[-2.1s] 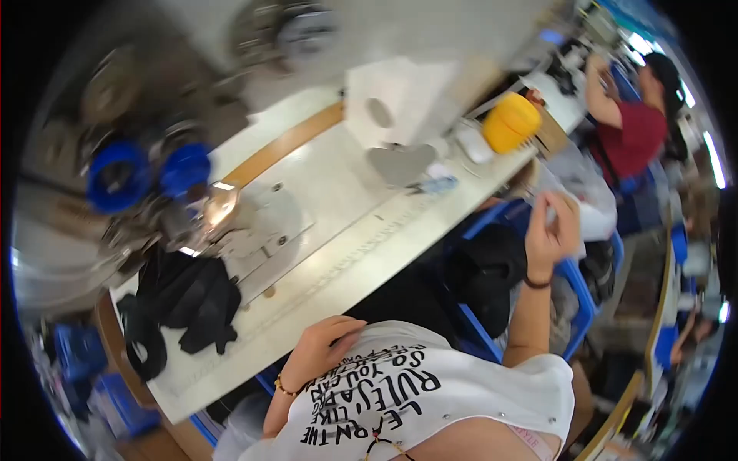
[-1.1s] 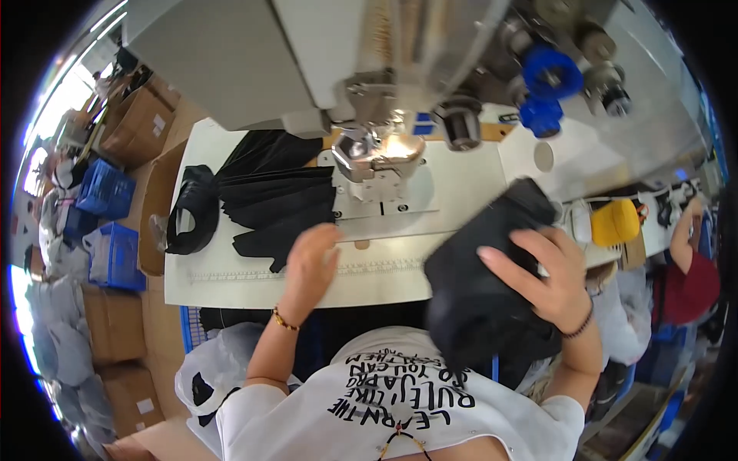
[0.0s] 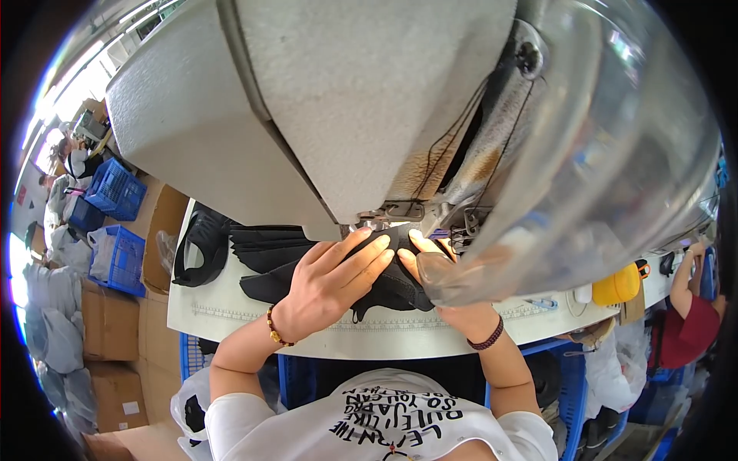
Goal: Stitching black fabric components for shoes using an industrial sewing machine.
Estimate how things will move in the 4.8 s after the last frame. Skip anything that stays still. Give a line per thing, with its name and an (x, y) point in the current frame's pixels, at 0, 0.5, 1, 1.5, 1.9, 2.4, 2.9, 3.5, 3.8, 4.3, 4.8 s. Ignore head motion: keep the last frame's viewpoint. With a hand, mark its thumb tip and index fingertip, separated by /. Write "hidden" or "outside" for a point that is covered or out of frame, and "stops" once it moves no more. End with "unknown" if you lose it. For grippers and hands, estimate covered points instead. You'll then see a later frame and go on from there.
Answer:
black fabric shoe upper: (394, 271) (394, 276) (394, 269) (389, 272) (383, 267) (389, 264) (396, 260) (410, 266) (385, 262) (392, 262) (396, 257)
left hand: (363, 277)/(384, 256) (360, 273)/(383, 242) (359, 263)/(380, 237) (350, 260)/(382, 232) (348, 240)/(366, 224) (352, 261)/(373, 241) (376, 268)/(385, 243) (398, 257)/(390, 238) (382, 314)/(383, 262) (364, 292)/(387, 271) (376, 291)/(387, 269)
right hand: (424, 291)/(421, 285) (426, 277)/(406, 253) (430, 269)/(424, 246) (434, 274)/(423, 260) (417, 275)/(408, 262) (423, 275)/(404, 262) (425, 267)/(420, 246) (441, 233)/(439, 206) (435, 288)/(439, 257) (408, 297)/(420, 275) (413, 294)/(423, 285)

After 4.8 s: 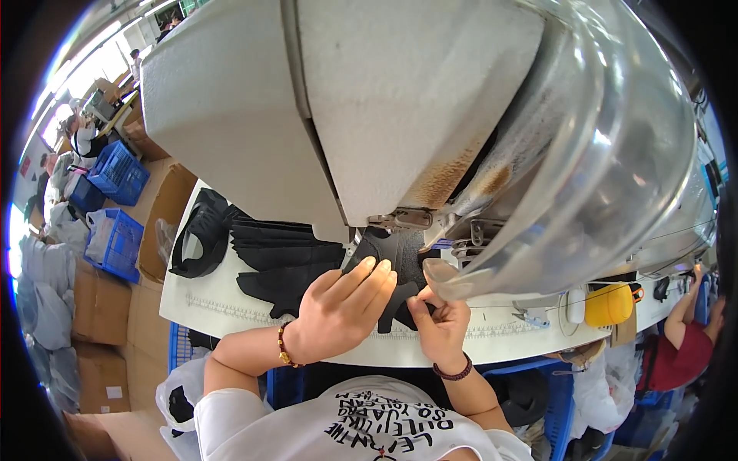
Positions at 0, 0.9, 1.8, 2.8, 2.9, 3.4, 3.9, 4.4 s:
black fabric shoe upper: (394, 265) (386, 261) (393, 256) (400, 252) (400, 253) (404, 247) (400, 253) (396, 259)
left hand: (373, 296)/(386, 276) (377, 307)/(395, 284) (383, 290)/(395, 271) (391, 278)/(403, 249) (390, 277)/(398, 247) (387, 287)/(397, 258) (367, 267)/(387, 247) (356, 250)/(384, 240)
right hand: (409, 302)/(420, 294) (414, 294)/(421, 272) (419, 282)/(421, 269) (406, 274)/(419, 262) (401, 274)/(413, 261) (397, 285)/(390, 269) (447, 250)/(445, 233) (427, 281)/(426, 277)

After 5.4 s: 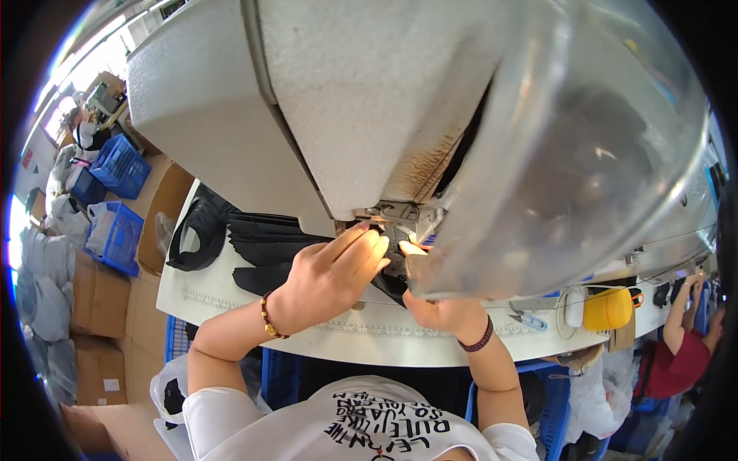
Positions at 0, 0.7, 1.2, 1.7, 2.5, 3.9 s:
black fabric shoe upper: (393, 263) (389, 265) (390, 270) (392, 271) (377, 266) (367, 272)
left hand: (376, 262)/(379, 244) (374, 258)/(375, 239) (378, 255)/(376, 239) (375, 253)/(374, 235) (357, 255)/(377, 241) (345, 244)/(349, 224)
right hand: (405, 287)/(407, 272) (405, 276)/(401, 262) (410, 268)/(405, 235) (398, 286)/(406, 261) (431, 234)/(433, 218) (395, 277)/(383, 254)

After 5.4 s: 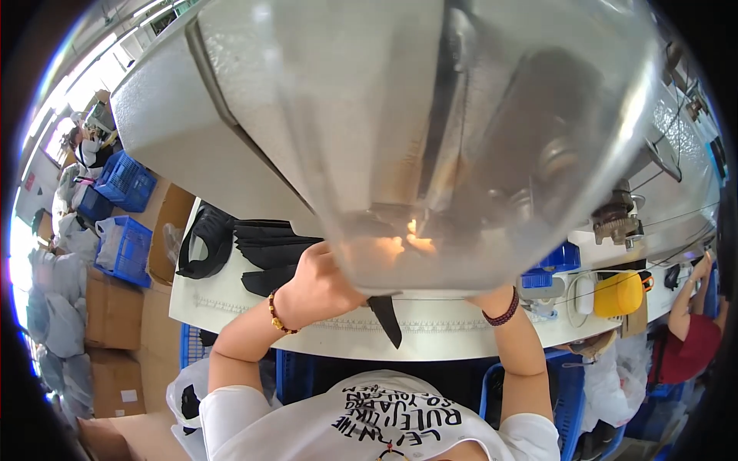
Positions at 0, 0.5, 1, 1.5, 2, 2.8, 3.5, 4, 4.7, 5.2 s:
pointed black fabric piece: (383, 309) (380, 314) (386, 311) (386, 301) (370, 292) (349, 273) hidden hidden hidden hidden
left hand: (369, 276)/(382, 262) (382, 295)/(376, 265) (363, 276)/(386, 262) (369, 275)/(388, 257) (359, 261)/(383, 245) (348, 257)/(373, 234) (371, 273)/(381, 260) (374, 290)/(375, 278) (380, 270)/(384, 244) (366, 264)/(380, 239)
right hand: (432, 270)/(420, 252) (417, 265)/(404, 239) (429, 258)/(411, 239) (430, 266)/(423, 251) (417, 272)/(406, 259) (421, 273)/(410, 253) (395, 300)/(385, 282) (423, 294)/(407, 275) (417, 264)/(407, 254) (414, 273)/(411, 265)

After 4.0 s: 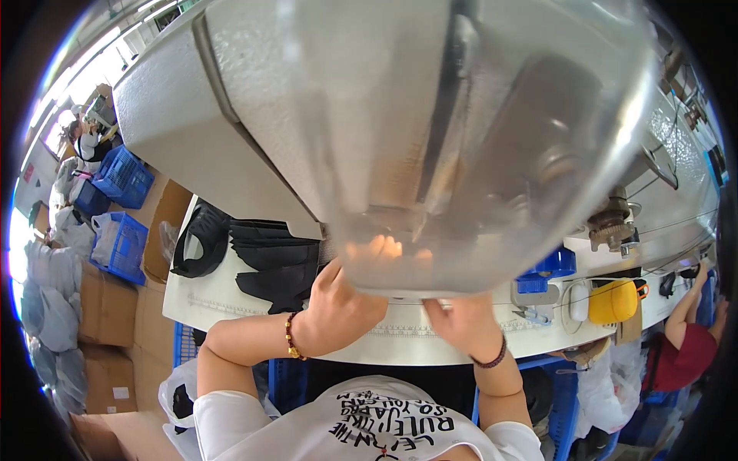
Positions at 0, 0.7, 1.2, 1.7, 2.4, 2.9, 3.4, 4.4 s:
black fabric shoe upper: hidden (392, 251) (387, 252) (380, 253) (367, 253) (357, 252) (386, 270) (392, 252)
left hand: (369, 293)/(369, 282) (375, 273)/(380, 248) (362, 268)/(375, 243) (355, 258)/(369, 241) (362, 256)/(367, 248) (309, 223)/(322, 214) (347, 266)/(367, 239) (360, 277)/(383, 263)
right hand: (418, 299)/(402, 279) (412, 268)/(402, 258) (409, 278)/(406, 270) (405, 265)/(402, 246) (397, 275)/(397, 262) (362, 277)/(366, 247) (408, 278)/(408, 274) (407, 272)/(400, 254)

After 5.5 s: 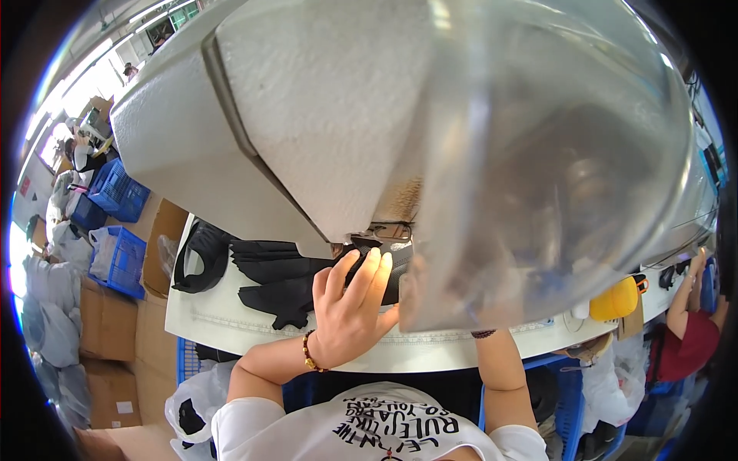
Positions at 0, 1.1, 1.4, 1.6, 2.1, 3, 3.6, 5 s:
black fabric shoe upper: (386, 274) (350, 264) (358, 275) (359, 270) (372, 259) (386, 258) (405, 286) (393, 284)
left hand: (392, 305)/(383, 270) (378, 308)/(381, 301) (404, 289)/(413, 278) (414, 292)/(413, 291) (386, 295)/(389, 278) (383, 288)/(393, 266) (373, 281)/(387, 263) (354, 300)/(371, 288)
right hand: (421, 277)/(420, 254) (424, 274)/(425, 263) (431, 258)/(433, 244) (428, 260)/(430, 243) (425, 268)/(430, 250) (406, 302)/(402, 289) (429, 288)/(422, 265) (412, 293)/(416, 272)

